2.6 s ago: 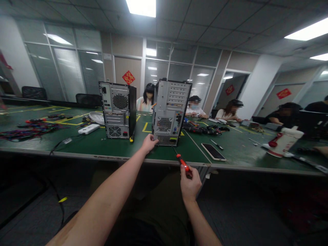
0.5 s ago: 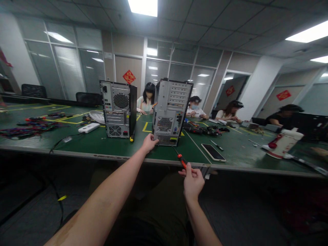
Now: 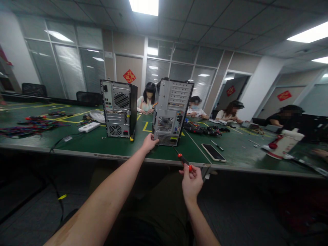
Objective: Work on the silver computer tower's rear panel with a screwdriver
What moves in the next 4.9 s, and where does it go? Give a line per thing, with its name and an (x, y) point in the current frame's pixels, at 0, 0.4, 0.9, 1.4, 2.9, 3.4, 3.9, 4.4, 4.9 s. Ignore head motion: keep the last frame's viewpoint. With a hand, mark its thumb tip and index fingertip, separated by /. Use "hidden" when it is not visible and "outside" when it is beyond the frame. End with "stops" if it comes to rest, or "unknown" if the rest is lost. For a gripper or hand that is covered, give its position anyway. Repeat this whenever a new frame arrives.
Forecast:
right hand: (185, 165)/(188, 166) (187, 167)/(186, 162) (183, 166)/(186, 165) (185, 169)/(182, 162) (185, 167)/(187, 163) (184, 166)/(187, 165) (186, 167)/(186, 161) (187, 166)/(188, 164) (187, 167)/(187, 161)

